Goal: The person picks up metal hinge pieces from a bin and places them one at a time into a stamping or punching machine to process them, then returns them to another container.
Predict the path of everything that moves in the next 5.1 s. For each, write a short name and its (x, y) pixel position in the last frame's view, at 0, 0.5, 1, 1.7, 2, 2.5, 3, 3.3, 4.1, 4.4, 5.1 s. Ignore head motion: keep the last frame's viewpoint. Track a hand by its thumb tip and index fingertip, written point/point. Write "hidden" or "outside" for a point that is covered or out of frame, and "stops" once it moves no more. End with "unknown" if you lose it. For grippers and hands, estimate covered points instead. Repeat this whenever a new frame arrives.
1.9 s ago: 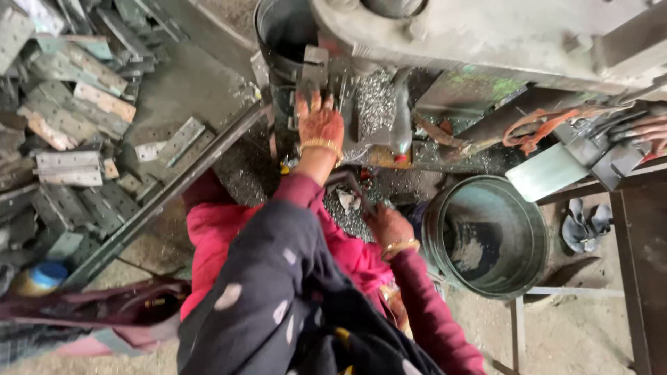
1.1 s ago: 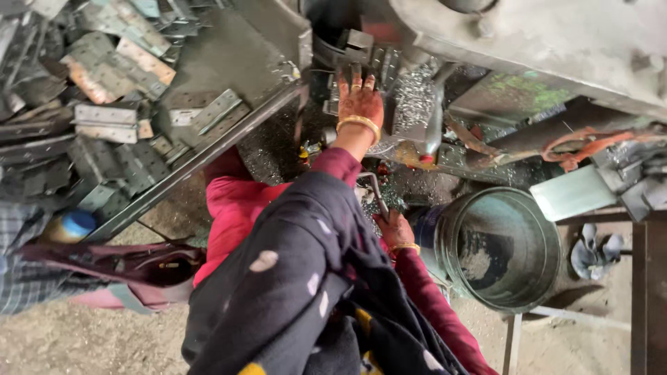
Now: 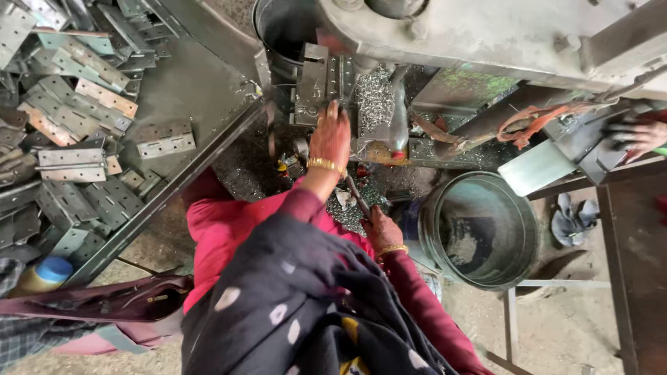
steel hinge: (336, 94) (339, 75) (347, 71) (342, 71) (344, 72) (345, 90) (340, 93) (341, 94) (344, 78) stops
left hand: (342, 122)/(341, 110) (338, 123)/(337, 114) (342, 119)/(340, 109) (341, 99)/(339, 96) (340, 124)/(338, 101) (358, 117)/(357, 105) (336, 124)/(331, 117) (336, 126)/(335, 116) (335, 115)/(333, 107) (335, 111)/(330, 101) (172, 138)/(166, 130)
right hand: (361, 221)/(372, 214) (355, 215)/(367, 210) (359, 210)/(371, 211) (361, 212)/(374, 214) (361, 212)/(374, 209) (361, 201)/(374, 192) (363, 202)/(377, 197) (357, 219)/(367, 219) (355, 216)/(365, 215) (361, 216)/(373, 214) (361, 225)/(373, 212)

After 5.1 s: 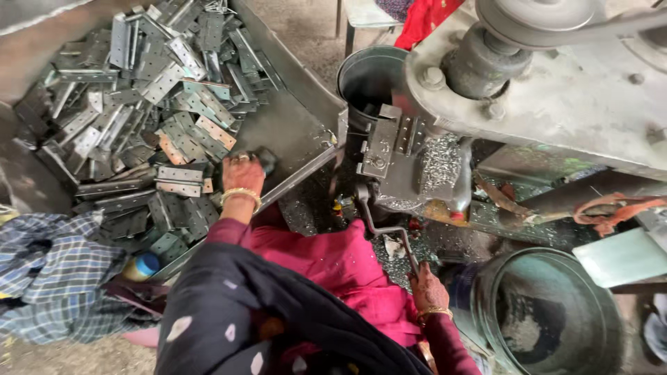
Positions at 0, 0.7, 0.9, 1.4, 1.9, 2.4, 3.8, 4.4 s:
bent metal lever handle: (407, 248) (403, 238) (406, 239) (408, 241) (406, 243) (407, 240) stops
steel hinge: (253, 161) (365, 148) (400, 147) (407, 136) (410, 135) (408, 129) (403, 164) (405, 152)
left hand: (255, 166)/(250, 159) (349, 148)/(348, 132) (390, 159)/(383, 153) (399, 176)/(394, 170) (400, 174)/(399, 161) (399, 162)/(403, 151) (389, 201)/(389, 189) (395, 176)/(392, 161)
right hand: (407, 273)/(421, 262) (407, 266)/(418, 260) (409, 267)/(421, 261) (409, 264)/(420, 261) (407, 266)/(417, 265) (402, 265)/(414, 265) (413, 261)/(430, 251) (411, 259)/(425, 261)

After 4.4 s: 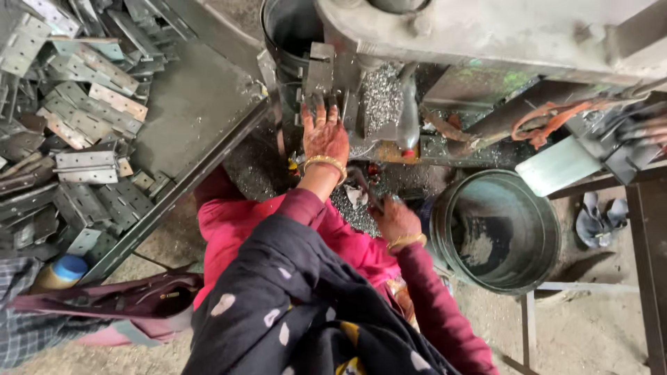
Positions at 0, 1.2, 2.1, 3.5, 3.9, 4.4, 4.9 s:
bent metal lever handle: (366, 187) (364, 195) (361, 174) (373, 176) (372, 184) (366, 188) (368, 202)
steel hinge: (345, 99) (349, 87) (350, 81) (350, 81) hidden hidden hidden
steel hinge: (87, 167) (87, 167) (76, 158) (284, 102) (345, 113) (341, 93) (338, 96)
left hand: (339, 126)/(334, 111) (343, 120)/(341, 112) (123, 164)/(88, 140) (289, 113)/(294, 100) (353, 141)/(350, 131) (340, 132)/(340, 125) (336, 120)/(334, 106)
right hand: (369, 209)/(384, 209) (366, 218)/(380, 220) (374, 185)/(389, 166) (381, 185)/(396, 172) (379, 204)/(393, 186) (372, 214)/(385, 210) (371, 222)/(384, 218)

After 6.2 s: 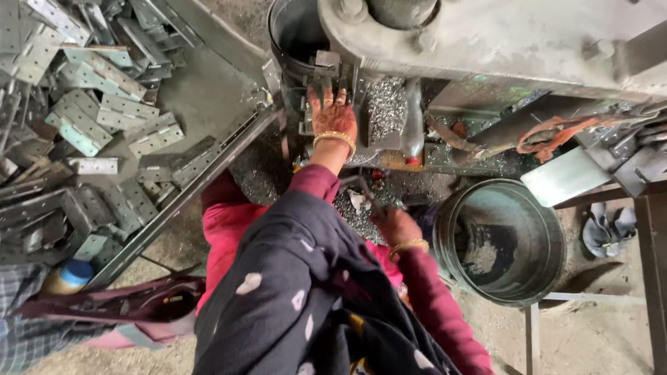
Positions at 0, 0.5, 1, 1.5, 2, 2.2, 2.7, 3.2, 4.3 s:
bent metal lever handle: (368, 195) (373, 195) (382, 202) (373, 194) (373, 197) (382, 206) (383, 203) (384, 201) (373, 201)
steel hinge: (348, 89) (350, 119) (356, 114) (345, 131) (349, 138) (366, 181) (389, 229) (370, 173) (351, 122)
left hand: (347, 116)/(346, 107) (345, 147)/(342, 135) (380, 137)/(379, 136) (343, 153)/(342, 132) (346, 152)/(345, 143) (375, 175)/(367, 171) (386, 199)/(386, 194) (365, 163)/(357, 157) (351, 146)/(347, 134)
right hand: (375, 223)/(387, 225) (386, 214)/(399, 194) (385, 207)/(398, 187) (385, 206)/(401, 187) (384, 214)/(400, 187) (396, 213)/(416, 179) (404, 210)/(400, 203) (393, 201)/(412, 181) (376, 222)/(389, 222)

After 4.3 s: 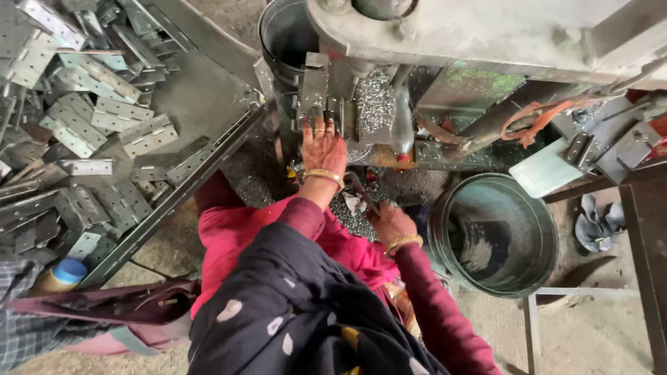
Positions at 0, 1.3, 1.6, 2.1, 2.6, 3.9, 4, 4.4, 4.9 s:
bent metal lever handle: (364, 194) (366, 191) (364, 188) (361, 197) (364, 181) (362, 183) (365, 184) (362, 180) (361, 195)
steel hinge: (336, 112) (339, 81) (341, 69) (341, 79) (337, 85) (337, 85) (337, 85) (337, 85) hidden
steel hinge: hidden hidden hidden (191, 152) (219, 140) (338, 133) (334, 127) (334, 118) (334, 101)
left hand: (339, 139)/(335, 128) (338, 112)/(335, 100) (342, 101)/(338, 83) (342, 113)/(340, 96) (230, 140)/(228, 134) (318, 131)/(324, 118) (317, 126)/(309, 112) (340, 147)/(332, 129) (332, 134)/(333, 120)
right hand: (368, 214)/(381, 213) (373, 217)/(385, 216) (366, 211)/(379, 208) (364, 221)/(371, 220) (375, 190)/(390, 174) (371, 197)/(384, 182) (371, 198)/(384, 183) (365, 198)/(381, 187) (364, 220)/(375, 216)

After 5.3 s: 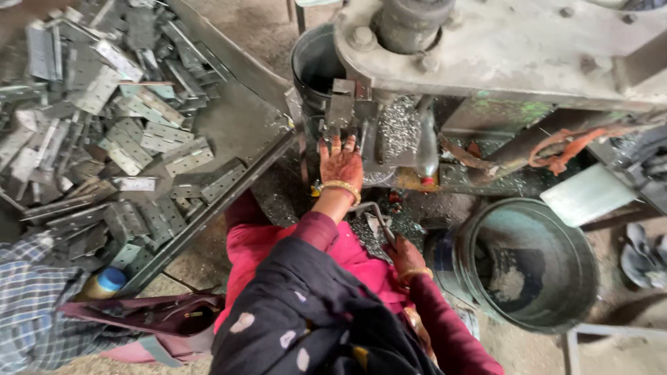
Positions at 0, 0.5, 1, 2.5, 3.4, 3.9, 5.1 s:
bent metal lever handle: (381, 222) (378, 216) (379, 211) (381, 202) (384, 209) (379, 218) (383, 219)
steel hinge: (364, 130) (359, 119) (359, 112) (357, 134) (361, 119) (360, 105) (366, 107)
left hand: (356, 156)/(356, 145) (354, 146)/(353, 141) (356, 135)/(353, 131) (355, 154)/(352, 147) (358, 145)/(356, 142) (356, 137)/(355, 128) (346, 140)/(349, 126)
right hand: (382, 244)/(393, 241) (385, 241)/(395, 237) (386, 244)/(397, 240) (391, 221)/(405, 206) (391, 241)/(405, 240) (383, 242)/(396, 236) (386, 248)/(393, 245)

